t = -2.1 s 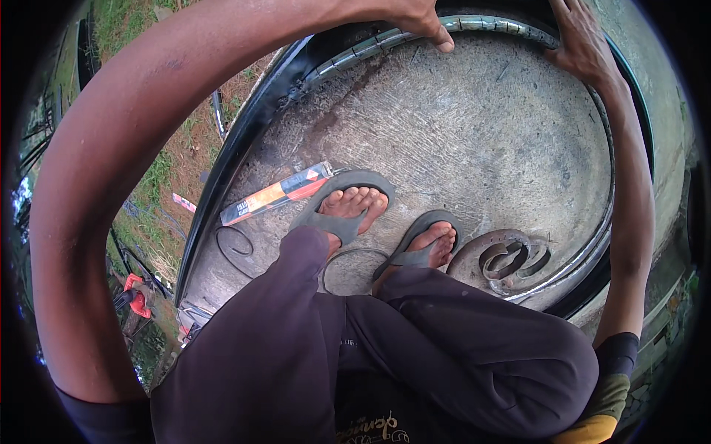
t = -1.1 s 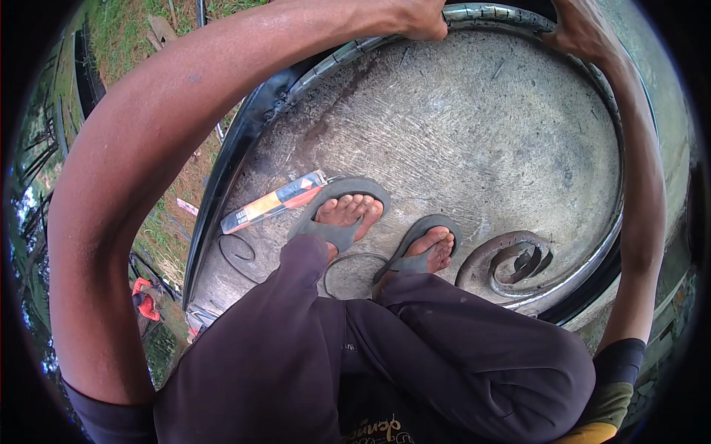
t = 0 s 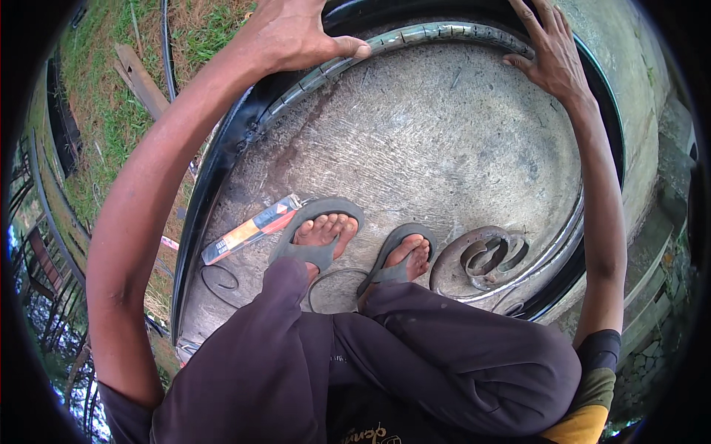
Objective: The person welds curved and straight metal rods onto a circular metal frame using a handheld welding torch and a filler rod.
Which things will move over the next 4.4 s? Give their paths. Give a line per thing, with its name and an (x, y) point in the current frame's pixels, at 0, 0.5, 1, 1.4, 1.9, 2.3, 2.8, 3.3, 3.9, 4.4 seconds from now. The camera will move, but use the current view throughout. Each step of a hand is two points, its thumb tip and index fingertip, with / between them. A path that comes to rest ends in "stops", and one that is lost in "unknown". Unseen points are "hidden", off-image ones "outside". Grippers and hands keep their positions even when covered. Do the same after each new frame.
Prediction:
silver notched metal tube with a scroll end: (467, 31) (475, 32) (477, 33) (475, 41) (459, 40) (440, 35) (441, 32) (465, 24) (453, 21) (467, 21)
left hand: (365, 53)/outside (345, 74)/outside (315, 76)/outside (225, 178)/(190, 144) (204, 226)/(179, 204) (213, 227)/(189, 200) (292, 105)/(283, 14) (363, 55)/outside (365, 60)/outside (366, 60)/outside
right hand: (513, 56)/outside (511, 52)/(520, 34) (523, 66)/(535, 43) (554, 94)/(562, 77) (547, 83)/(554, 61) (522, 64)/(535, 14) (510, 48)/outside (511, 50)/outside (513, 41)/outside (540, 60)/(545, 46)

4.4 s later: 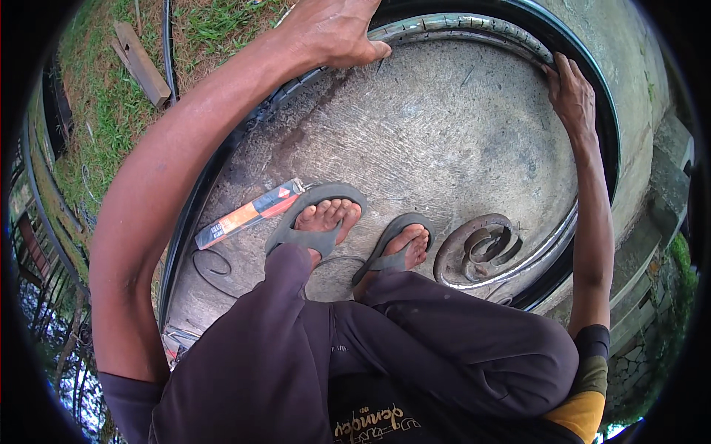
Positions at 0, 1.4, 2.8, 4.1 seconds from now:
silver notched metal tube with a scroll end: (483, 22) (513, 30) (512, 27) (497, 14)
left hand: (384, 48)/outside (373, 192)/(402, 164) (332, 233)/(335, 216) (331, 219)/(333, 207)
right hand: (548, 66)/(554, 54) (554, 80)/(566, 69) (561, 102)/(579, 85) (563, 69)/(568, 15)

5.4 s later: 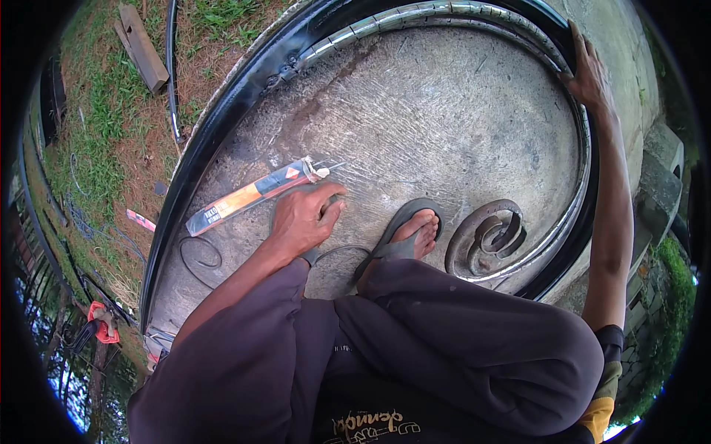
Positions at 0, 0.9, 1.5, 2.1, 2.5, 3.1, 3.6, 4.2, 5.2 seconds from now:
silver notched metal tube with a scroll end: (500, 13) (501, 13) (568, 89) (558, 65) (546, 49) (561, 76) (565, 73) (553, 54) (551, 56)
welding electrode holder with rod: hidden hidden hidden (421, 316) (424, 321) (530, 309) (459, 267) (448, 254) (446, 259)
left hand: (337, 205)/(340, 193) (338, 205)/(340, 193) outside outside outside (480, 15)/outside (469, 12)/outside (469, 13)/outside (472, 17)/outside
right hand: (567, 65)/(571, 21) (567, 66)/(572, 21) (564, 211)/(595, 206) (434, 312)/(430, 322) (427, 313)/(423, 314) (499, 317)/(545, 321) (451, 293)/(474, 276) (453, 288)/(468, 262) (452, 297)/(468, 272)

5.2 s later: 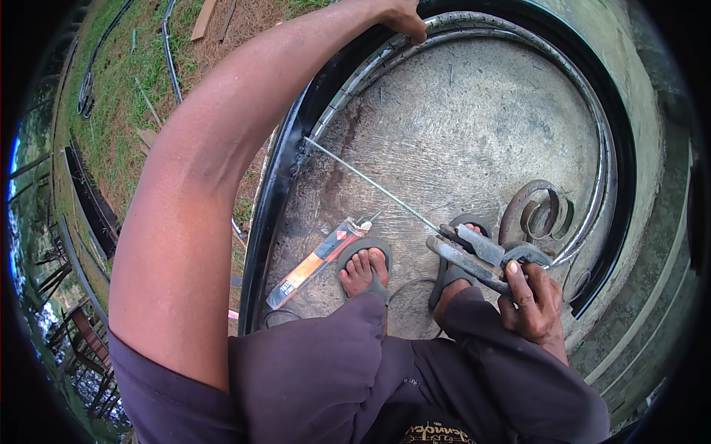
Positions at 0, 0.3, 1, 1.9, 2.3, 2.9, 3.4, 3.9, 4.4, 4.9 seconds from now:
silver notched metal tube with a scroll end: (505, 24) (512, 27) (509, 22) (527, 36) (489, 16) (421, 14) (563, 64) (522, 33) stops
welding electrode holder with rod: (489, 260) (493, 261) (486, 261) (482, 262) (480, 260) (482, 271) (486, 256) (475, 255) stops
left hand: (419, 38)/outside (418, 36)/outside (418, 38)/outside (414, 38)/outside (382, 14)/outside (399, 30)/outside (414, 37)/outside stops
right hand: (511, 293)/(508, 263) (512, 291)/(512, 262) (509, 291)/(503, 265) (506, 287)/(502, 264) (496, 285)/(492, 263) (500, 298)/(503, 273) (513, 294)/(510, 261) (499, 289)/(493, 262) stops

